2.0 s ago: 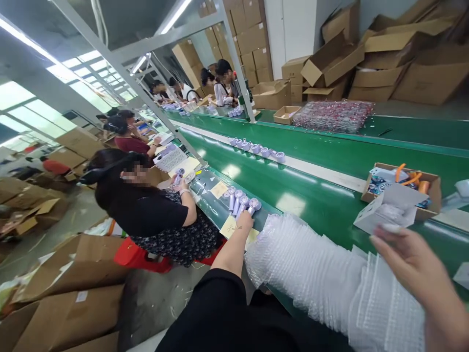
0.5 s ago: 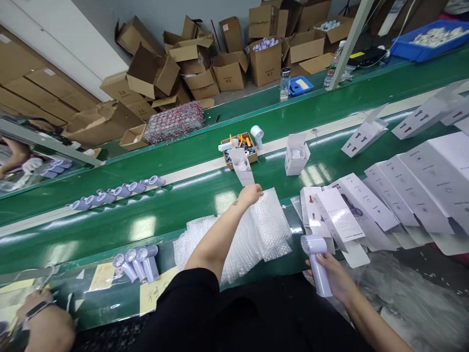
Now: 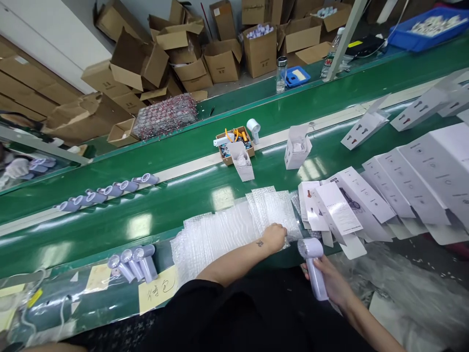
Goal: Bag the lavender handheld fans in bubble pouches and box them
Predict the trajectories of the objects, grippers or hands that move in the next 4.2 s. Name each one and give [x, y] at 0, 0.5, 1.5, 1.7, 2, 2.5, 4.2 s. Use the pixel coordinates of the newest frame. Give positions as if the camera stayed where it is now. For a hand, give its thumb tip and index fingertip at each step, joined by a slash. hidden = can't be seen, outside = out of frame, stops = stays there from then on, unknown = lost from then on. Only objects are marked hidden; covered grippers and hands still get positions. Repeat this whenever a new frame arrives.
lavender handheld fan: [314, 265] [300, 274] [326, 310] [321, 285] [311, 265] [252, 243] hidden
clear bubble pouch: [282, 215] [278, 226] [319, 317] [322, 298] [312, 273] [252, 247] hidden
white fan box: [339, 212] [339, 212] [339, 212] [339, 212] [339, 212] [339, 225] [235, 168]
left hand: [285, 236]/[287, 238] [277, 248]/[281, 251] [307, 283]/[309, 288] [314, 263]/[316, 265] [305, 282]/[310, 255] [231, 223]/[235, 227] [148, 267]/[155, 275]
right hand: [312, 259]/[311, 252] [294, 262]/[294, 251] [337, 325]/[346, 336] [350, 299]/[353, 309] [335, 271]/[331, 266] [330, 242]/[338, 238] [219, 203]/[229, 200]

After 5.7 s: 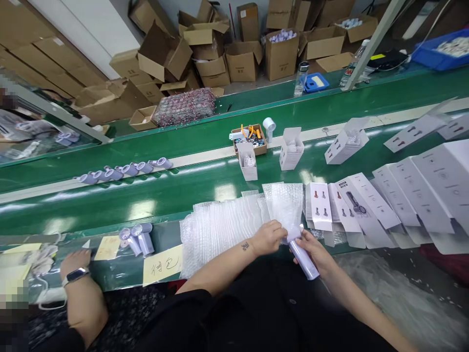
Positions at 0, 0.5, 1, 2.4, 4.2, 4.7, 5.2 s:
lavender handheld fan: [302, 254] [299, 260] [301, 265] [258, 219] hidden hidden hidden
lavender handheld fan: [144, 238] [144, 238] [144, 238] [144, 238] [144, 238] [139, 238] [206, 239]
clear bubble pouch: [287, 208] [287, 216] [279, 223] [261, 213] hidden hidden hidden
white fan box: [320, 205] [320, 205] [320, 205] [324, 207] [355, 197] [325, 199] [295, 202]
left hand: [284, 236]/[288, 238] [280, 240]/[281, 237] [294, 251]/[295, 249] [244, 203]/[244, 203] [249, 172]/[252, 172] [138, 239]/[138, 242] unknown
right hand: [295, 239]/[295, 230] [297, 247]/[301, 241] [299, 251]/[303, 243] [339, 234]/[342, 234] [374, 236]/[373, 234] unknown

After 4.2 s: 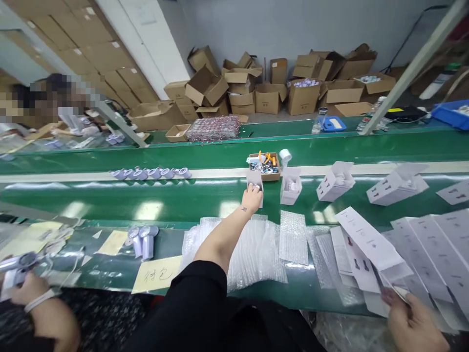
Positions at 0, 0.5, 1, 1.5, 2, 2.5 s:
lavender handheld fan: [148, 241] [132, 243] [198, 260] [311, 289] [332, 342] [306, 330]
clear bubble pouch: hidden hidden hidden hidden [300, 274] [287, 277]
white fan box: [370, 244] [336, 240] [303, 236] [307, 238] stops
open white box: [254, 186] [268, 189] stops
left hand: [261, 196]/[264, 196] [146, 241]/[145, 243] unknown

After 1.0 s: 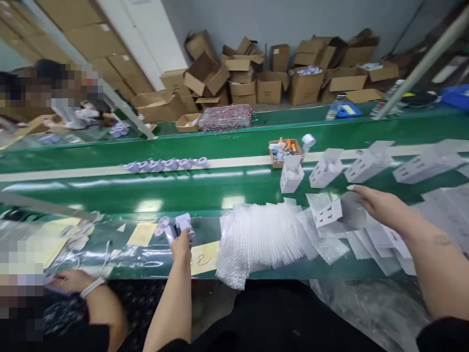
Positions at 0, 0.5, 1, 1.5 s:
lavender handheld fan: [254, 237] [381, 251] [391, 298] [360, 292]
right hand: [356, 198]/[346, 189] [392, 248]/[370, 237] [384, 289]/[376, 280] [351, 278]/[350, 273]

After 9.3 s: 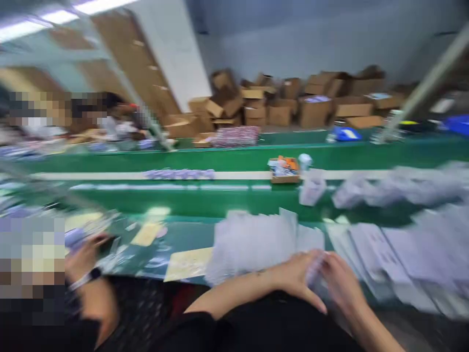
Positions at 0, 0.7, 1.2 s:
lavender handheld fan: [315, 271] [299, 251] [312, 244]
clear bubble pouch: [315, 273] [301, 252] [310, 245]
white fan box: hidden [381, 241] [336, 269]
left hand: [329, 313]/[328, 263] [291, 237]/[287, 238] [292, 227]/[292, 226]
right hand: [317, 252]/[309, 256] [398, 262]/[383, 245] [330, 254]/[328, 245]

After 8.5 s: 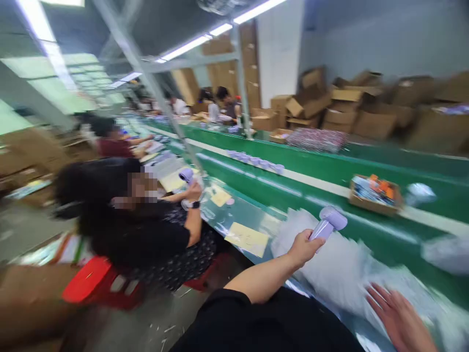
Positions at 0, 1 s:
lavender handheld fan: [326, 225] outside
left hand: [324, 241]/[321, 240] [371, 299]/[371, 304]
right hand: [370, 273]/[362, 267] outside

